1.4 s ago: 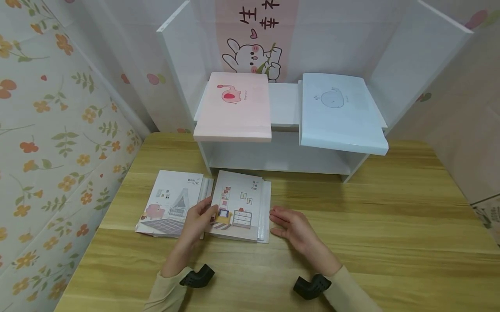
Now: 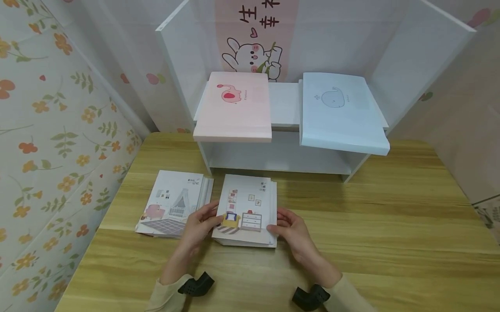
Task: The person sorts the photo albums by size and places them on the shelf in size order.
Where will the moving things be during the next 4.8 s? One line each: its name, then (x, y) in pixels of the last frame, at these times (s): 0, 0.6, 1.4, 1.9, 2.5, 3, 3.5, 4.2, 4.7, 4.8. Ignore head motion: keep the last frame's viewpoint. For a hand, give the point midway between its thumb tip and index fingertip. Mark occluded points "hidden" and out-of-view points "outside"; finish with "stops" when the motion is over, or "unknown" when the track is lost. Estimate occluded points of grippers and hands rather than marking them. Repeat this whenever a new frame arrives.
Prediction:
stack of albums with yellow armchair cover: (246, 209) (253, 208) (262, 194) (262, 180) (259, 175) (255, 172) (253, 171) (252, 167) (250, 165) (250, 163)
left hand: (224, 210) (228, 208) (235, 197) (236, 184) (234, 178) (231, 176) stops
right hand: (274, 219) (281, 220) (292, 205) (290, 191) (286, 185) (282, 183) (280, 182) (275, 186) stops

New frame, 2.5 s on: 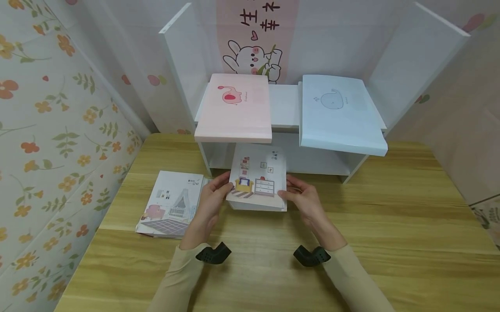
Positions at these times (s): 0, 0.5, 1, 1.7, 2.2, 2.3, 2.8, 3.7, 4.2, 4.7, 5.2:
stack of albums with yellow armchair cover: (259, 175) (255, 172) (253, 171) (252, 168) (250, 165) (250, 163) (249, 160) (246, 153) stops
left hand: (234, 178) (231, 177) (230, 175) (230, 178) (230, 177) (229, 176) (228, 175) (227, 166) (227, 164) (224, 171) (218, 183)
right hand: (286, 185) (282, 183) (280, 183) (275, 186) (274, 186) (274, 186) (272, 184) (273, 177) (273, 175) (273, 185) (264, 196)

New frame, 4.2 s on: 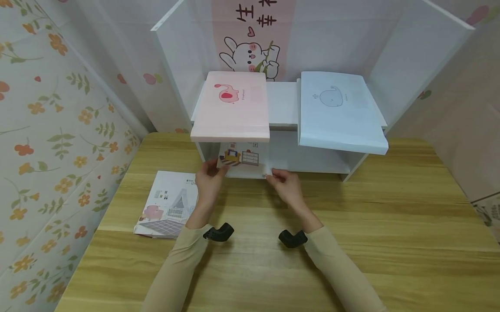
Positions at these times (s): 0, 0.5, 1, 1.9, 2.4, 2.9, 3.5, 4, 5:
left hand: (225, 164) (222, 171) (216, 183) (197, 198) (180, 203) (153, 205) (140, 209) (147, 212) (149, 214)
right hand: (272, 174) (272, 184) (263, 195) (241, 206) (227, 211) (214, 218) (208, 218) (209, 216) (201, 218)

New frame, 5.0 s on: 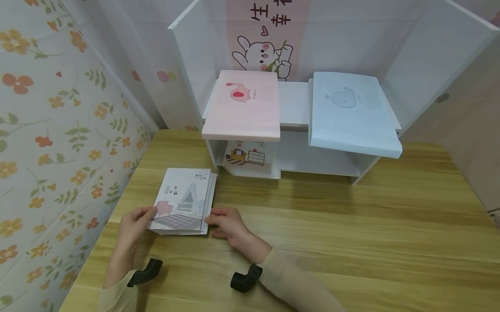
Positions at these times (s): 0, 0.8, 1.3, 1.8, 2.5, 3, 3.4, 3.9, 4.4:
stack of albums with pink sofa cover: (184, 201) (179, 203) (180, 202) (194, 205) (215, 204) (233, 199) (247, 197) (261, 193) (277, 190)
left hand: (158, 209) (152, 217) (149, 224) (160, 231) (183, 229) (202, 223) (217, 219) (231, 213) (247, 208)
right hand: (209, 216) (207, 214) (211, 218) (227, 223) (249, 225) (265, 224) (279, 223) (293, 221) (309, 218)

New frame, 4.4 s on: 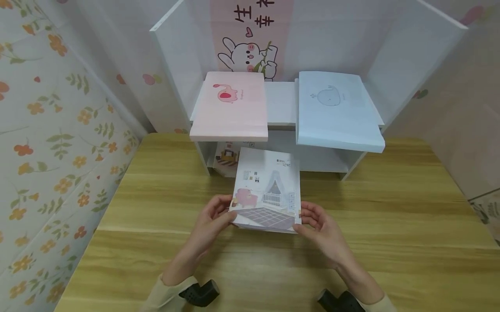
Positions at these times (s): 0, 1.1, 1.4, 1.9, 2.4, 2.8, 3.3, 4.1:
stack of albums with pink sofa cover: (266, 189) (290, 181) (295, 179) (304, 173) (308, 170) (309, 167) (310, 161) (308, 156)
left hand: (238, 208) (261, 196) (268, 191) (280, 185) (286, 182) (288, 179) (290, 179) (291, 171)
right hand: (299, 215) (321, 209) (325, 206) (332, 198) (337, 193) (337, 190) (337, 184) (336, 175)

